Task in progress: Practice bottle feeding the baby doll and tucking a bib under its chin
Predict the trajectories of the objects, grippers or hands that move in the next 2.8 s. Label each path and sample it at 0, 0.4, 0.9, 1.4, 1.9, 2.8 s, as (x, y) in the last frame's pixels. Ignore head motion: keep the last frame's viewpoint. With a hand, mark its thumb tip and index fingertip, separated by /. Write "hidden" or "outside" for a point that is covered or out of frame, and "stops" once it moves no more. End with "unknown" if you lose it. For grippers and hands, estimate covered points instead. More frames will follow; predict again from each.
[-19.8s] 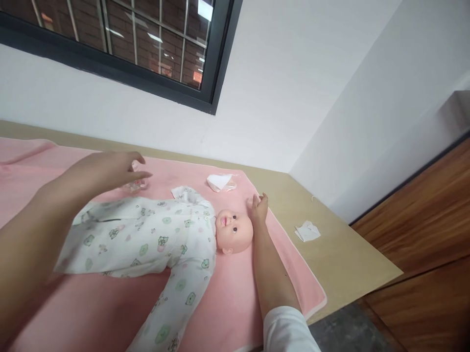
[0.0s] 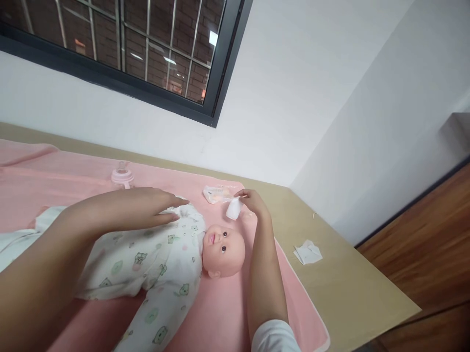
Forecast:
white cloth wipe: (234, 208) (221, 201) (201, 212) (198, 203) (195, 227) (205, 239)
right hand: (242, 200)/(235, 198) (229, 190)/(213, 191) (217, 195)/(197, 196) (209, 193)/(207, 166) (220, 188)/(219, 168) (222, 213)/(222, 207)

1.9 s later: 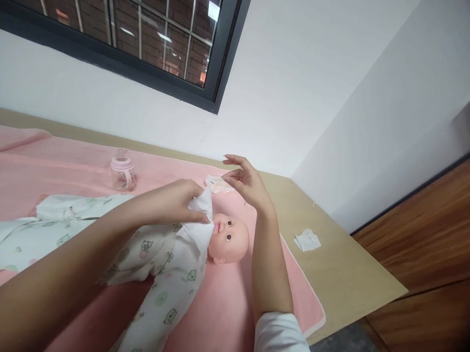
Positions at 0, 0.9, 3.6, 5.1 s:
white cloth wipe: (201, 217) (210, 228) (211, 228) (210, 219)
left hand: (209, 216)/(192, 212) (211, 230)/(200, 219) (199, 220)/(207, 229) (201, 212)/(207, 218)
right hand: (225, 178)/(224, 157) (225, 203)/(224, 196) (229, 198)/(228, 196) (228, 199)/(228, 197)

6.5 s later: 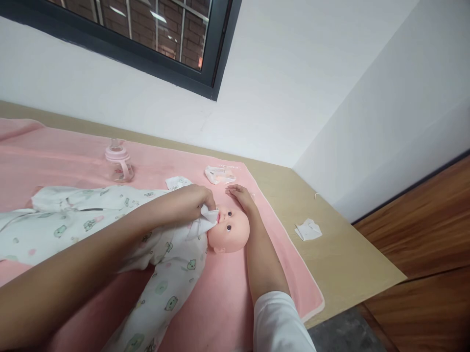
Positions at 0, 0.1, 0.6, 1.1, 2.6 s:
left hand: (204, 215)/(206, 223) (204, 215)/(202, 221) (198, 210)/(202, 212) (200, 201)/(206, 208) (201, 210)/(211, 216)

